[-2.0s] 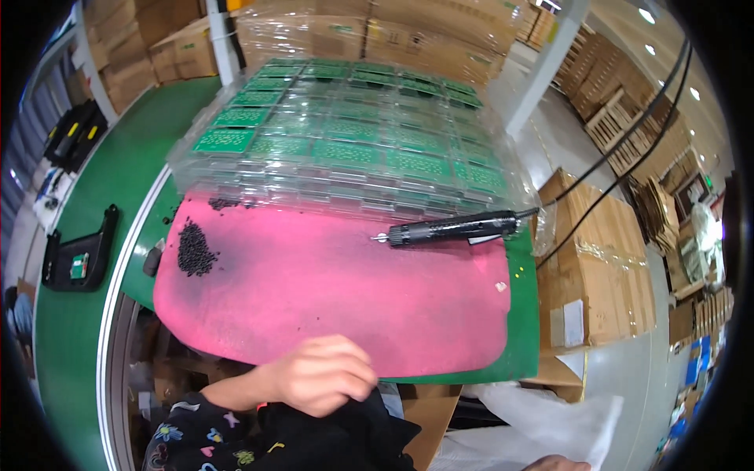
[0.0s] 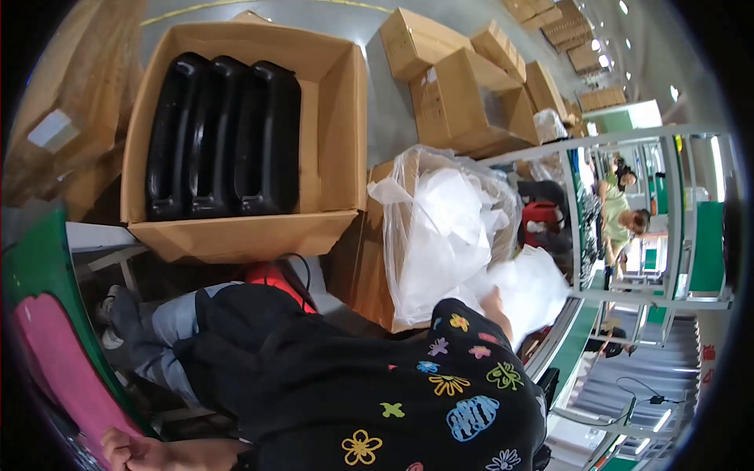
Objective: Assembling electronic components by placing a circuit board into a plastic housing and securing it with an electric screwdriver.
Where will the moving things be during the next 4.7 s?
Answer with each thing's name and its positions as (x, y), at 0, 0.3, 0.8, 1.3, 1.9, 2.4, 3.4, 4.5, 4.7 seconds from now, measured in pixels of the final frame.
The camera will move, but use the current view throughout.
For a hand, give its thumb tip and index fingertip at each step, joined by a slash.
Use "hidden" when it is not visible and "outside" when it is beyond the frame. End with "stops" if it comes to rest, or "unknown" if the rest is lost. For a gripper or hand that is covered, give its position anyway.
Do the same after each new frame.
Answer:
white foam wrapping sheet: (530, 291) (458, 232) (453, 192) hidden hidden hidden hidden hidden hidden
glossy black plastic housing: (269, 139) (269, 139) (269, 139) (269, 127) (243, 131) (133, 229) (112, 422) (120, 431) (123, 438)
left hand: (119, 444)/(113, 437) (118, 452)/(112, 443) (151, 455)/(148, 451) (150, 415)/(148, 422) (193, 294)/(184, 282) (211, 238)/(149, 219) outside (126, 468)/outside outside
right hand: (497, 304)/(505, 300) (468, 308)/(473, 305) (450, 203)/(452, 198) (282, 131)/(283, 130) (240, 110)/(241, 111) (124, 176)/(117, 173) (123, 406)/(108, 412) unknown

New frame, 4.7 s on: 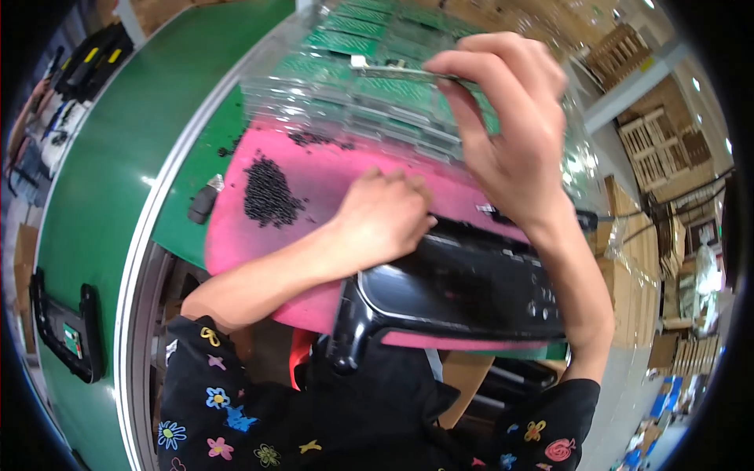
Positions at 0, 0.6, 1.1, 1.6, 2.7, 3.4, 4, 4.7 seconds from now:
green circuit board: (408, 73) (507, 241) (461, 343) (467, 283) stops
black electric screwdriver: (554, 217) (554, 217) (554, 217) (554, 217) (554, 217) (554, 217) (554, 217) (542, 160)
pinch of small black screws: hidden hidden hidden hidden hidden hidden (302, 206) (316, 186)
left hand: (423, 223)/(411, 206) (462, 277)/(481, 193) (410, 338)/(460, 300) (411, 299)/(445, 252) (407, 299)/(446, 249) (417, 293)/(446, 249) (291, 213)/(307, 193) (314, 188)/(312, 181)
right hand: (450, 85)/(438, 68) (524, 288)/(560, 241) (503, 344)/(498, 337) (492, 319)/(508, 275) (490, 310)/(500, 270) (494, 309)/(504, 263) (590, 221)/(597, 203) (555, 143)/(547, 133)

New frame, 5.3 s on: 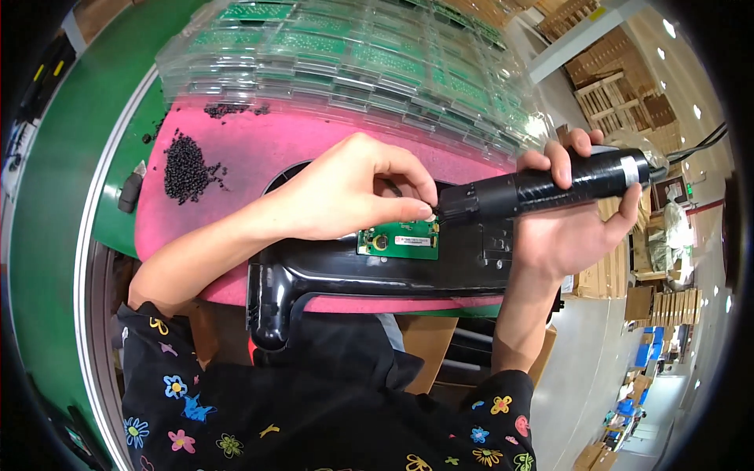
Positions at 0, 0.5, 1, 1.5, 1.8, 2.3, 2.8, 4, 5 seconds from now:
black electric screwdriver: (542, 188) (549, 233) (529, 239) (539, 221) (539, 218) (529, 194) (537, 227) (506, 256) (502, 246)
pinch of small black screws: (429, 214) (403, 213) (393, 221) hidden hidden hidden hidden (387, 225) hidden
left hand: (417, 212)/(426, 202) (388, 217)/(391, 203) (380, 220)/(384, 207) (378, 229)/(370, 216) (369, 247)/(368, 231) (364, 242)/(358, 234) (373, 245)/(363, 236) (375, 234)/(382, 213) (375, 178)/(358, 177)
right hand: (639, 186)/(602, 131) (657, 265)/(626, 194) (647, 267)/(610, 192) (620, 221)/(567, 166) (613, 209)/(557, 161) (573, 180)/(525, 146) (620, 208)/(582, 182) (603, 275)/(570, 218) (580, 272)/(542, 204)

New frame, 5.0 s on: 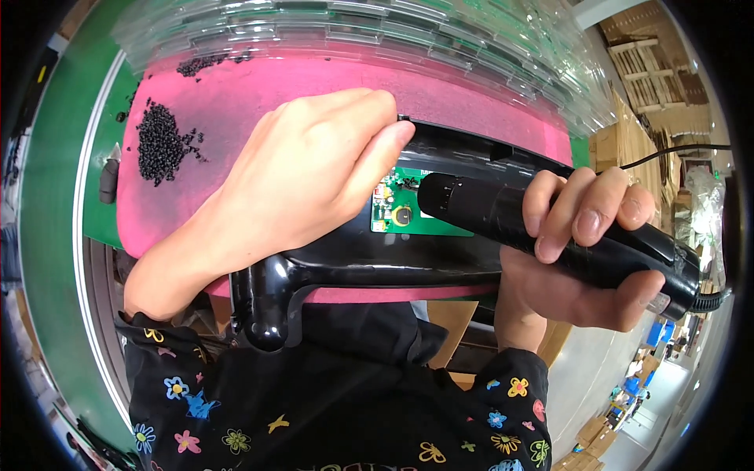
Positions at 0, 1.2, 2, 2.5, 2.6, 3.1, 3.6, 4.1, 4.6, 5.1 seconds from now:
black electric screwdriver: (556, 230) (538, 148) (578, 232) (535, 240) (539, 232) (551, 244) (612, 262) (601, 240) (598, 224) (544, 112)
left hand: (394, 133)/(371, 131) (371, 160)/(372, 147) (401, 174)/(399, 165) (405, 136)/(385, 139) (401, 143)/(392, 134) (384, 199)/(384, 179) (413, 244)/(430, 170) (406, 195)/(359, 175) (335, 158)/(320, 45) (349, 134)/(364, 94)
right hand: (657, 319)/(640, 214) (614, 146)/(506, 54) (702, 310)/(677, 203) (613, 397)/(558, 197) (591, 403)/(520, 194) (677, 363)/(657, 227) (705, 346)/(699, 242) (670, 325)/(644, 208) (680, 274)/(640, 183) (645, 164)/(650, 151)

